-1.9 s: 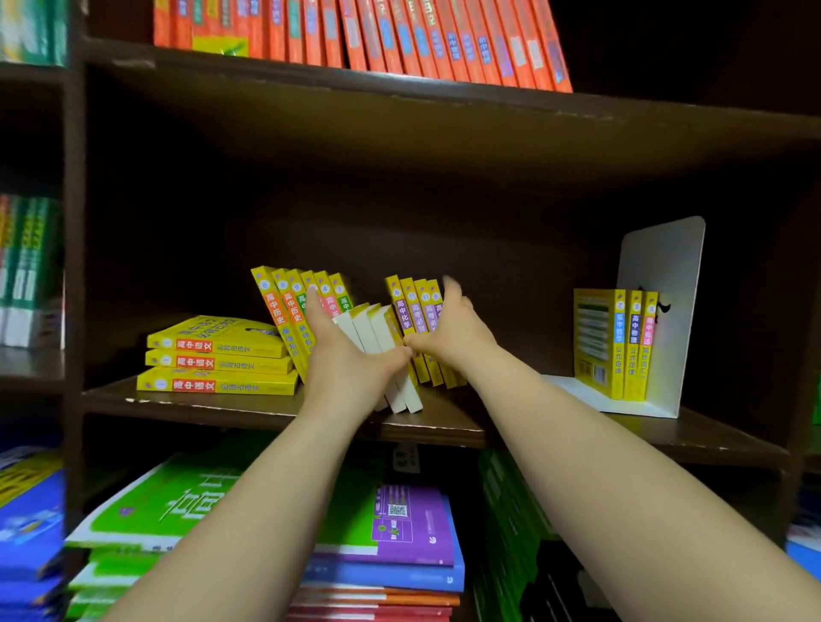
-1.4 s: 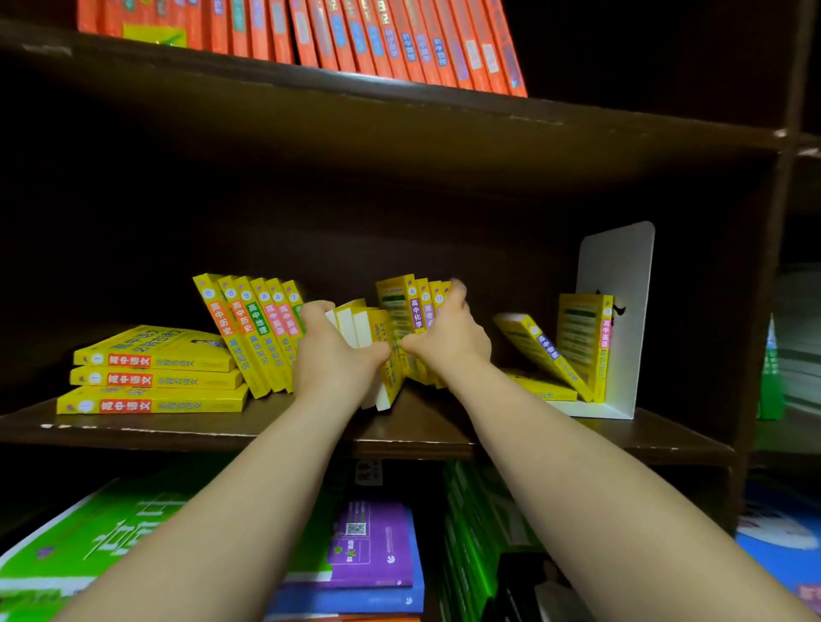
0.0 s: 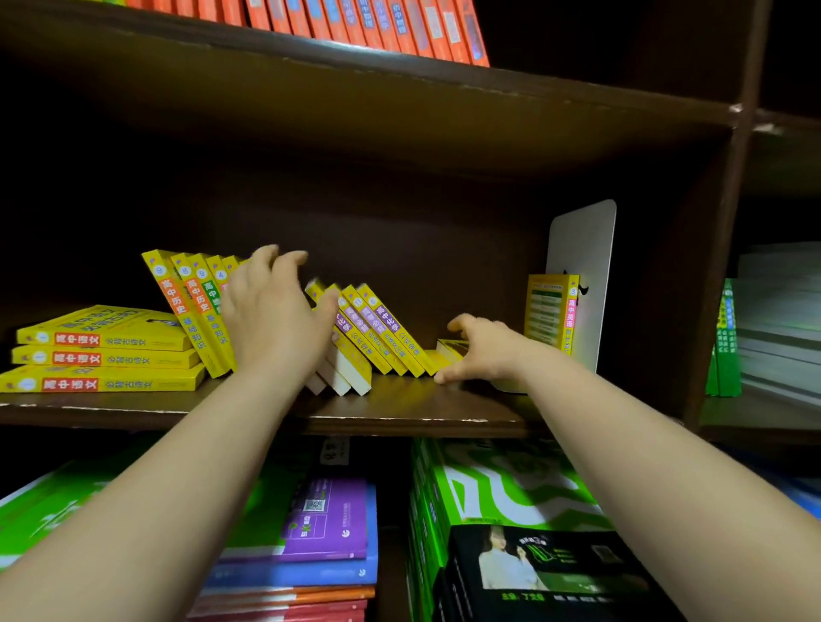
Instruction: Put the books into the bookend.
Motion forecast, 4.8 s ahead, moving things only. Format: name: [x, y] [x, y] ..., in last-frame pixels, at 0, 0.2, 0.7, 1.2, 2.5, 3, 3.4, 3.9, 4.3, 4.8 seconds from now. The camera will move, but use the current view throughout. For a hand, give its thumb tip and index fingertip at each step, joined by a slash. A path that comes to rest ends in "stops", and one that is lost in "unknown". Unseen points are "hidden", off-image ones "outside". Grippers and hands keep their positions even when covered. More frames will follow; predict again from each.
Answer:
four yellow books with purple labels: [376, 331] [376, 331] [376, 331] [376, 331] [376, 331] [396, 331] [408, 325] [451, 319] [460, 315] [515, 318]
three yellow books with blue and pink labels: [513, 349] [521, 343] [537, 330] [541, 328] [549, 329] [547, 331] [547, 331] [546, 331] [547, 332] [553, 329]
left hand: [329, 285]/[299, 248] [378, 297]/[395, 273] [399, 319]/[414, 296] [482, 343]/[491, 306] [510, 339]/[526, 303] [358, 270]/[307, 283] [401, 263]/[343, 250] [455, 299]/[385, 234] [461, 298]/[395, 240] [524, 303]/[464, 263]
right hand: [429, 377]/[445, 322] [435, 373]/[449, 322] [453, 337]/[442, 314] [507, 289]/[501, 260] [546, 291]/[542, 271] [557, 292]/[554, 276] [560, 294]/[553, 275] [555, 293]/[550, 272] [559, 291]/[549, 260] [565, 286]/[559, 267]

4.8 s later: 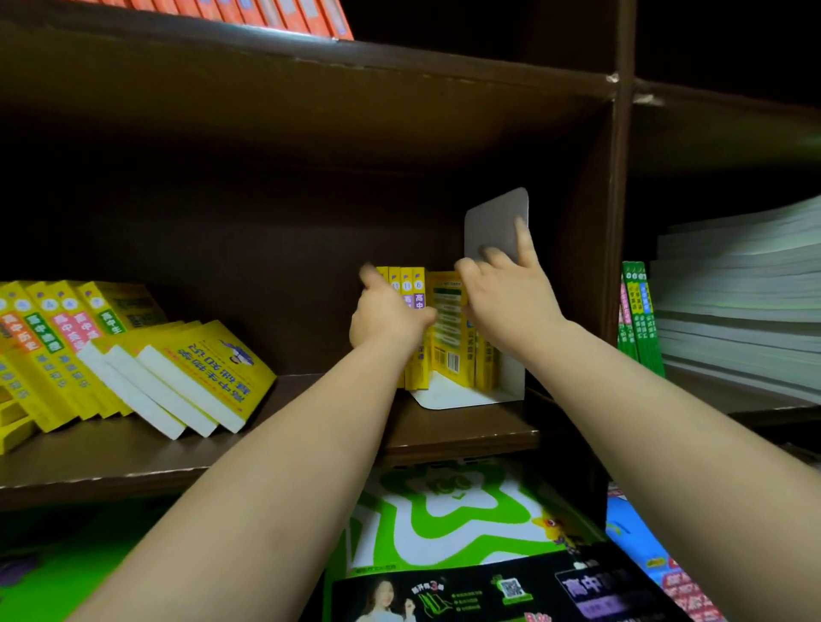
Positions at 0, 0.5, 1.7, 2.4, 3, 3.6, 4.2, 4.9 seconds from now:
four yellow books with purple labels: [407, 326] [430, 330] [430, 329] [432, 330] [429, 330] [426, 328] [416, 327] [430, 329]
three yellow books with blue and pink labels: [460, 332] [479, 330] [478, 330] [477, 329] [473, 329] [467, 328] [456, 328] [473, 329]
left hand: [434, 305]/[368, 266] [457, 331]/[397, 257] [458, 340]/[405, 281] [449, 346]/[407, 279] [424, 320]/[398, 274] [422, 319]/[397, 275] [416, 310]/[399, 271] [448, 328]/[403, 274]
right hand: [473, 283]/[468, 262] [503, 287]/[538, 229] [480, 335]/[502, 316] [502, 309]/[498, 261] [472, 333]/[458, 323] [463, 358]/[456, 334] [468, 364]/[479, 332] [527, 354]/[527, 291]

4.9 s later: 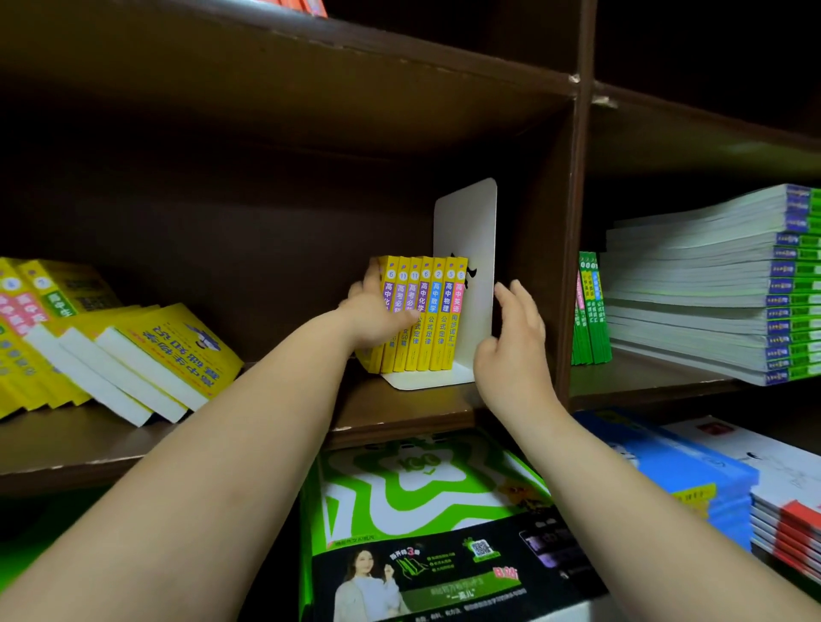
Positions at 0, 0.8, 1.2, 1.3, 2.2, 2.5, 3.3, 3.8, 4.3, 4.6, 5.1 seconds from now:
four yellow books with purple labels: [400, 314] [388, 314] [368, 315] [371, 315] [391, 314] [379, 313] stops
three yellow books with blue and pink labels: [443, 314] [431, 313] [409, 307] [411, 305] [454, 287] stops
three yellow books with green and pink labels: [137, 362] [137, 362] [137, 362] [137, 362] [137, 362] [137, 362] [164, 363] [160, 324] [245, 319] [261, 325] [285, 322]
left hand: [419, 312]/[374, 260] [361, 287]/[346, 252] [348, 305]/[343, 260] [348, 300]/[345, 259] [372, 319]/[387, 282] [360, 316]/[377, 284] [174, 328]/[84, 297] [154, 270]/[43, 192] [261, 261]/[235, 262] [281, 266]/[254, 278] [289, 282]/[254, 232]
right hand: [494, 336]/[495, 277] [448, 322]/[433, 261] [411, 332]/[402, 272] [412, 330]/[410, 271] [409, 321]/[379, 262] [395, 307]/[373, 269] [406, 318]/[377, 271] [403, 325]/[377, 273] [406, 323]/[377, 267] [408, 327]/[375, 268] [407, 334]/[372, 269]

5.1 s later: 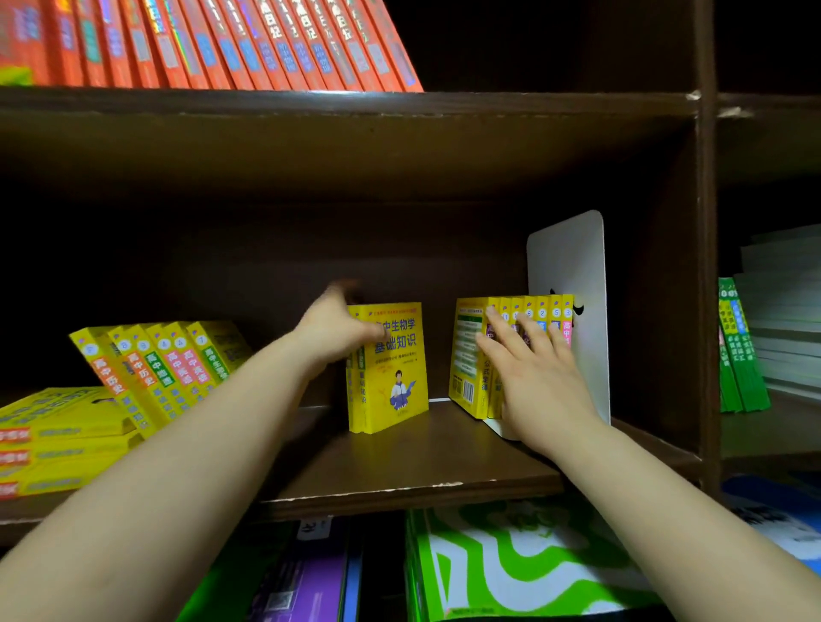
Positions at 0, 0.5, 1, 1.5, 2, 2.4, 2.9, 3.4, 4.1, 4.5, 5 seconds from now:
three yellow books with green and pink labels: [386, 367] [384, 365] [442, 353] [455, 361] [457, 360] [450, 362] stops
six yellow books with mixed-color labels: [162, 368] [162, 368] [162, 368] [162, 368] [162, 368] [162, 368] [188, 385] [190, 389] [228, 377] [349, 368] [401, 363]
left hand: [390, 329]/[356, 284] [388, 367]/[364, 338] [474, 359]/[424, 326] [479, 383]/[436, 313] [465, 390]/[439, 315] [454, 392]/[442, 318] [228, 333]/[192, 292] [213, 343]/[62, 304] [259, 347]/[135, 282] [375, 339]/[283, 262] [445, 339]/[354, 270]
right hand: [509, 380]/[469, 313] [504, 379]/[471, 316] [510, 373]/[476, 317] [505, 370]/[477, 296] [484, 371]/[458, 309] [466, 368]/[434, 318] [485, 356]/[437, 320] [486, 366]/[434, 317] [510, 380]/[457, 349] [485, 367]/[436, 318] [486, 367]/[440, 315]

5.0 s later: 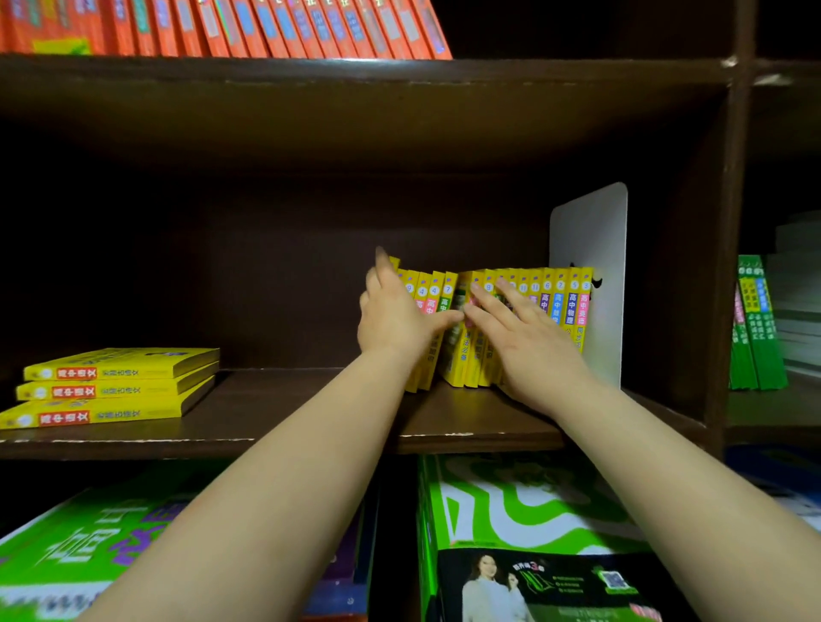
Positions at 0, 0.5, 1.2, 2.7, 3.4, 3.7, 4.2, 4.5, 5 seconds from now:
three yellow books with red labels: [115, 387] [115, 387] [115, 387] [115, 387] [104, 386] [88, 402] [81, 408] [106, 341] [227, 339]
left hand: [463, 306]/[378, 237] [419, 372]/[400, 322] [399, 362]/[398, 306] [132, 359]/[144, 347] [62, 402]/[74, 363] [38, 420]/outside [75, 396]/[53, 415] [121, 361]/[72, 301] [248, 372]/[205, 285]
right hand: [501, 333]/[460, 283] [504, 347]/[457, 288] [495, 333]/[459, 276] [292, 351]/[274, 311] [137, 353]/[175, 376] [145, 371]/[163, 388] [130, 380]/[143, 393] [168, 343]/[154, 351] [256, 322]/[241, 344]

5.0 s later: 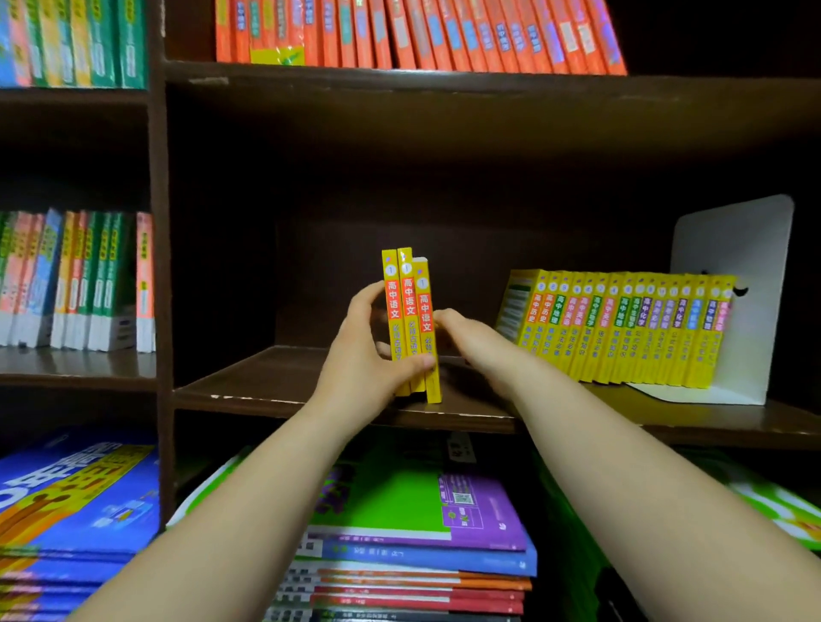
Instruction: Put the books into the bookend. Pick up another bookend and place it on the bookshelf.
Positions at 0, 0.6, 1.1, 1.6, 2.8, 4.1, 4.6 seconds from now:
three yellow books with red labels: [410, 323] [462, 328] [483, 324] [496, 326] [494, 313] stops
left hand: [435, 354]/[392, 274] [445, 372]/[437, 278] [469, 347]/[470, 289] [487, 343]/[489, 292] [421, 401]/[447, 416] outside outside
right hand: [427, 310]/[404, 328] [436, 324]/[472, 292] [465, 315]/[510, 279] [487, 315]/[515, 254] [487, 333]/[478, 332] outside outside

